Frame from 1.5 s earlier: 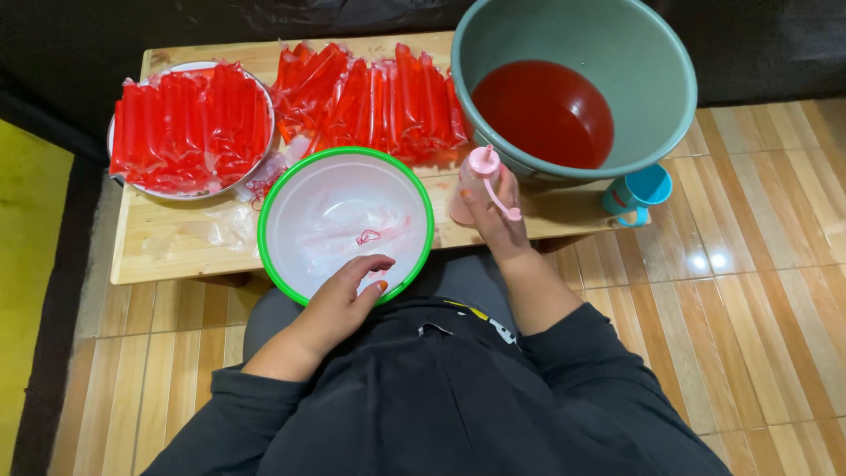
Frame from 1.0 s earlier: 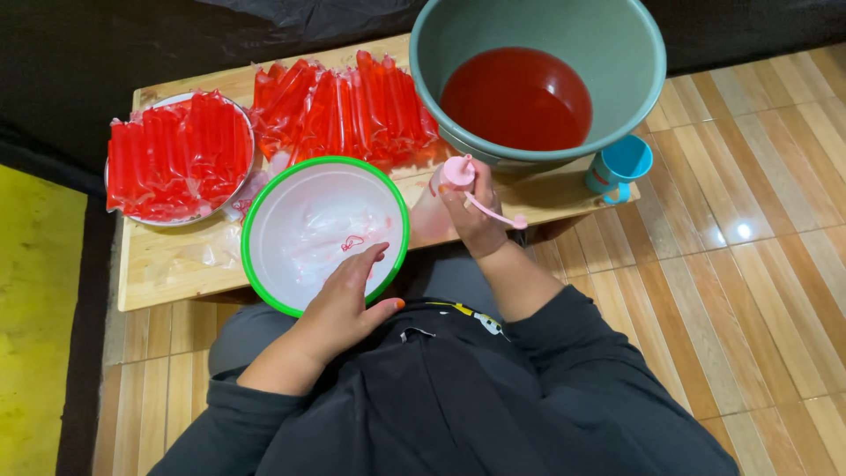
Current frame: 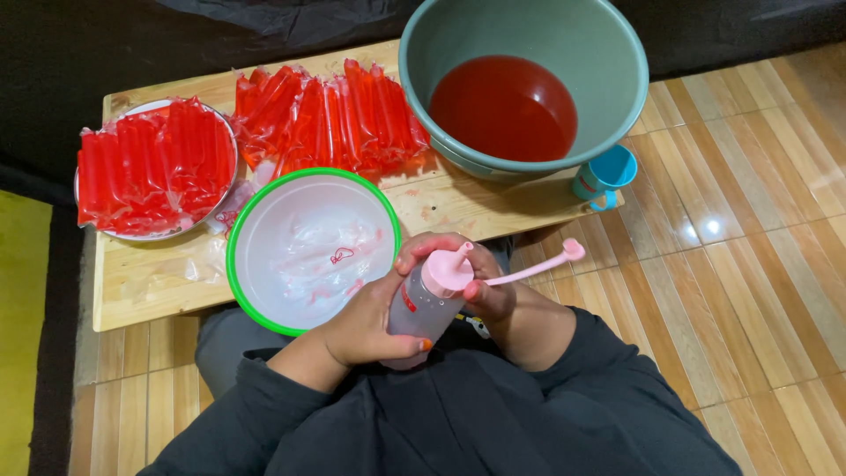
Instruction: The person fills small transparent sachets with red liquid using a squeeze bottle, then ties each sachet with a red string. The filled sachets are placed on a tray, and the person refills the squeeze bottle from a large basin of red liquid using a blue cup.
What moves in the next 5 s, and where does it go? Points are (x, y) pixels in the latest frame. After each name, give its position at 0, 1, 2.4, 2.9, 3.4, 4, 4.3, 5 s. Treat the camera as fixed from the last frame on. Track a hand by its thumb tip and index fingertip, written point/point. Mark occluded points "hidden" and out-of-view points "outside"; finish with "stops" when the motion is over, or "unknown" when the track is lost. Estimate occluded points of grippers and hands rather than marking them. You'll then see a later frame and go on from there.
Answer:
translucent squeeze bottle: (420, 311) (403, 271) (453, 51) (467, 40) (464, 48) (473, 54) (480, 58) (486, 59)
pink nozzle cap with strap: (448, 271) (438, 250) (450, 178) stops
blue plastic cup: (605, 173) (605, 173) (616, 167) (580, 38) (506, 119) (526, 74) outside outside
left hand: (440, 346)/(438, 274) (412, 305)/(418, 242) (483, 78)/(429, 26) (483, 77)/(445, 24) (481, 84)/(442, 38) (482, 89)/(452, 49) (482, 92)/(458, 49) (481, 96)/(462, 53)
right hand: (472, 291)/(414, 251) (489, 223)/(470, 219) (611, 203)/(610, 208) (589, 78)/(602, 78) (520, 148)/(525, 141) (555, 74)/(556, 81) (585, 6)/(592, 12) (558, 9)/(575, 5)

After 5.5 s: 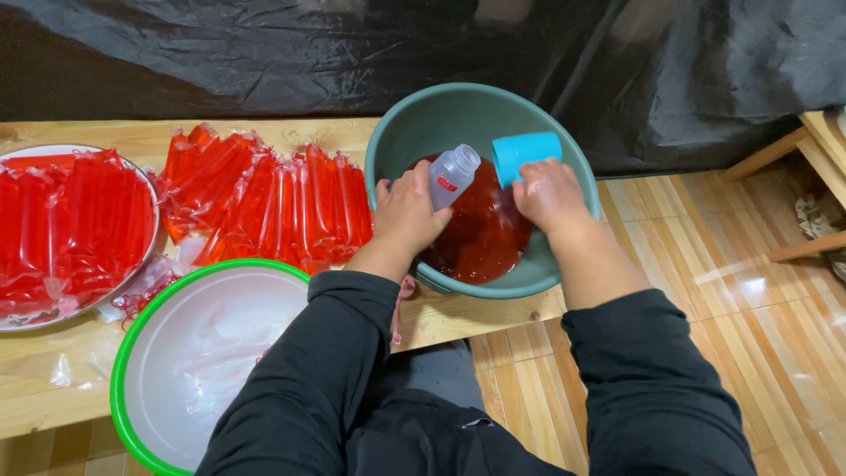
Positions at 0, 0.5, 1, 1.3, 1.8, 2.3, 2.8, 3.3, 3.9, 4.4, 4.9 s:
blue plastic cup: (526, 157) (449, 254) (507, 170) (514, 138) (523, 128) (522, 129) (458, 243) (503, 180) (518, 134) (509, 133) (501, 201)
right hand: (515, 183)/(527, 182) (466, 265)/(471, 264) (537, 177)/(542, 178) (544, 157)/(553, 158) (537, 152)/(553, 149) (527, 164)/(540, 164) (470, 267)/(475, 260) (533, 183)/(535, 187) (539, 148)/(554, 144) (505, 172)/(521, 170) (499, 227)/(503, 223)

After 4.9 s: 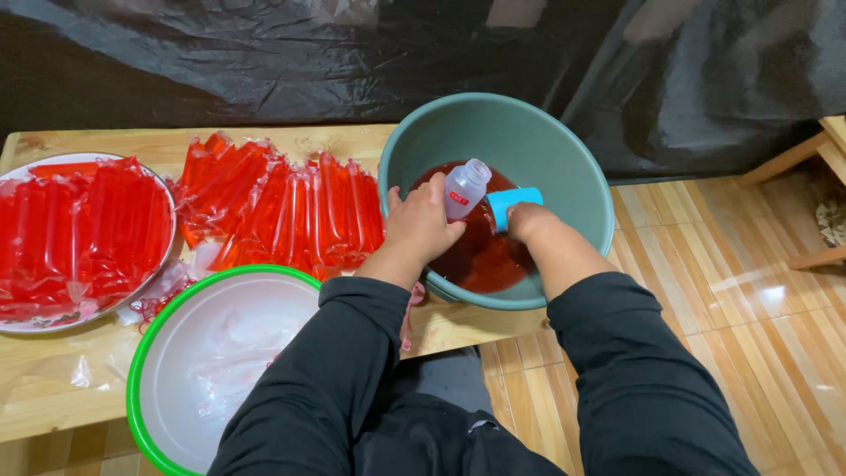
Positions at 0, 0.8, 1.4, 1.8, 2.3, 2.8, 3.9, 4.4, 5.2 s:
translucent squeeze bottle: (463, 190) (462, 191) (464, 193) (465, 193) (464, 196) (451, 186) (438, 211) (320, 295) (269, 369)
pink nozzle cap with strap: (416, 294) (416, 294) (416, 294) (416, 294) (416, 294) (416, 294) (416, 294) (416, 294) (380, 313)
blue plastic cup: (513, 208) (529, 164) (531, 142) (530, 144) (526, 144) (489, 253) (630, 308) (570, 302) (570, 302)
left hand: (459, 224)/(441, 184) (457, 224)/(441, 185) (459, 227)/(442, 183) (458, 227)/(442, 184) (458, 228)/(442, 183) (468, 211)/(437, 163) (450, 244)/(426, 182) (349, 326)/(303, 253) (299, 397)/(254, 341)
right hand: (510, 234)/(514, 229) (559, 175)/(565, 175) (550, 160)/(564, 152) (546, 168)/(561, 161) (520, 187)/(534, 181) (499, 252)/(499, 240) (647, 344)/(643, 343) (589, 327)/(606, 326) (376, 329)/(384, 290)

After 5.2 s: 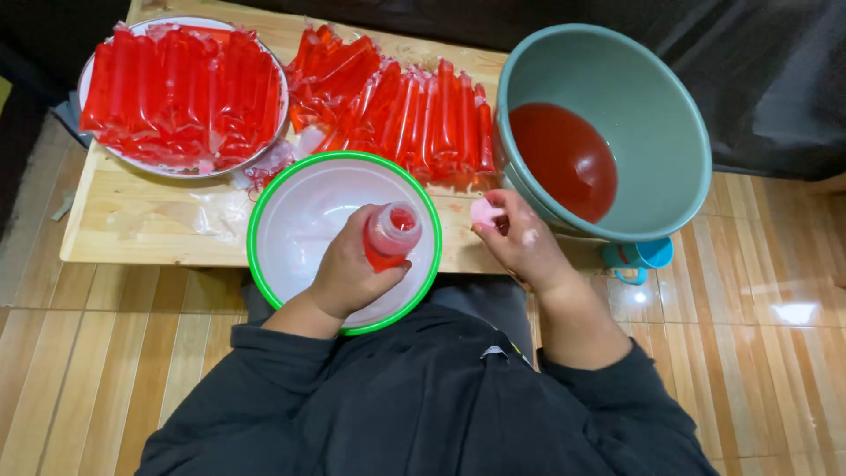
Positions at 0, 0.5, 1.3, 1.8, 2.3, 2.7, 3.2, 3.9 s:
translucent squeeze bottle: (390, 238) (386, 258) (383, 265) (375, 261) (362, 303) (367, 287) (414, 252) (486, 226)
pink nozzle cap with strap: (485, 213) (399, 245) (392, 242) (381, 243) (393, 250) (382, 236) (428, 227) (517, 203)
left hand: (410, 268)/(382, 209) (407, 288)/(397, 226) (399, 291)/(389, 234) (392, 291)/(379, 229) (386, 319)/(395, 268) (397, 295)/(384, 252) (439, 282)/(406, 211) (301, 268)/(266, 237)
right hand: (475, 230)/(487, 196) (423, 255)/(396, 235) (384, 259)/(431, 229) (400, 264)/(372, 190) (373, 279)/(343, 224) (349, 243)/(342, 207) (412, 283)/(419, 216) (470, 236)/(517, 205)

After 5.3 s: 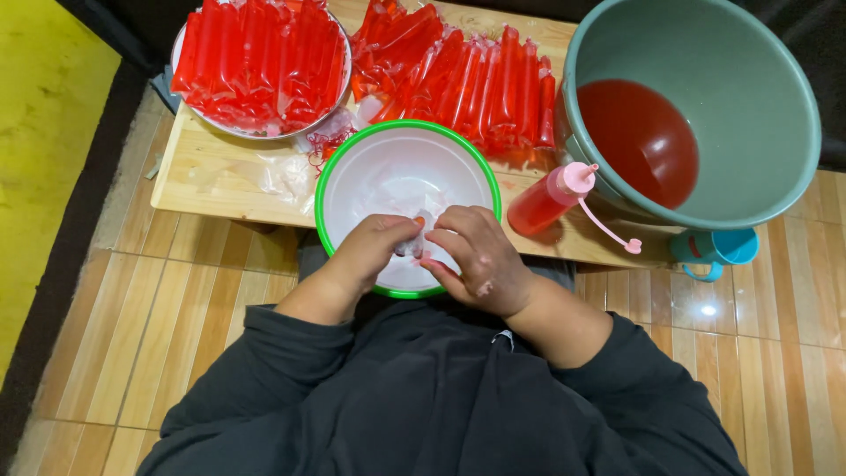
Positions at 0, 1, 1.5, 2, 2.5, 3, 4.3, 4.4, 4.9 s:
translucent squeeze bottle: (543, 202) (543, 202) (543, 202) (541, 205) (537, 224) (569, 211) (540, 154) (539, 155) (547, 167)
pink nozzle cap with strap: (578, 177) (578, 177) (578, 177) (574, 184) (516, 215) (479, 226) (436, 202) (435, 203) (449, 203)
transparent plastic sachet: (416, 238) (453, 240) (450, 239) (451, 236) (454, 229) (442, 236) (412, 250) stops
left hand: (421, 228)/(426, 238) (438, 254)/(432, 251) (437, 255)/(441, 244) (434, 247)/(435, 240) (430, 237)/(430, 231) (442, 238)/(447, 231) (447, 215)/(456, 230) stops
right hand: (423, 262)/(424, 235) (453, 256)/(460, 247) (458, 261)/(456, 232) (524, 218)/(569, 199) (515, 248)/(543, 194) (563, 234)/(535, 182) (525, 144)/(500, 139) (524, 141)/(505, 145) (569, 160)/(521, 153)

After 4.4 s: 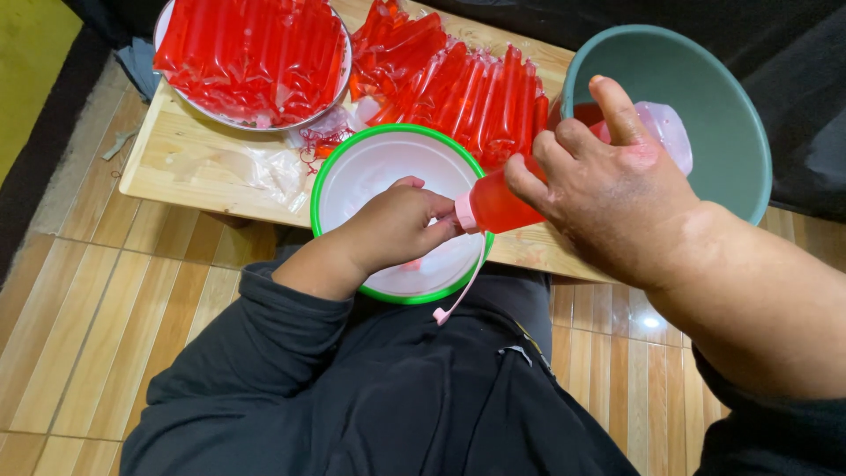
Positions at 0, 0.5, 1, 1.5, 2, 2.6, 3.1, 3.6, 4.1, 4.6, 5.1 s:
translucent squeeze bottle: (568, 176) (566, 186) (523, 223) (531, 217) stops
pink nozzle cap with strap: (464, 214) (470, 214) (527, 195) (566, 196) (573, 193) stops
transparent plastic sachet: (414, 258) (413, 259) (415, 248) (412, 218) (435, 244) (398, 243) (394, 241) (390, 241) (438, 265) (404, 238) (525, 228)
left hand: (455, 225)/(458, 238) (457, 221)/(456, 241) (449, 203)/(460, 206) (424, 195)/(424, 199) (443, 222)/(462, 204) (396, 216)/(404, 230) (396, 220)/(382, 212) (382, 234)/(365, 246) (436, 252)/(419, 271) (408, 217)/(392, 239) (536, 241)/(500, 259)
right hand: (552, 160)/(532, 162) (585, 182)/(539, 170) (501, 246)/(534, 191) (522, 227)/(557, 212) (440, 239)/(446, 231) (436, 185)/(433, 175) (415, 222)/(409, 222) (427, 208)/(430, 209) (429, 232)/(425, 231) (474, 199)/(482, 236) (424, 261)/(416, 259)

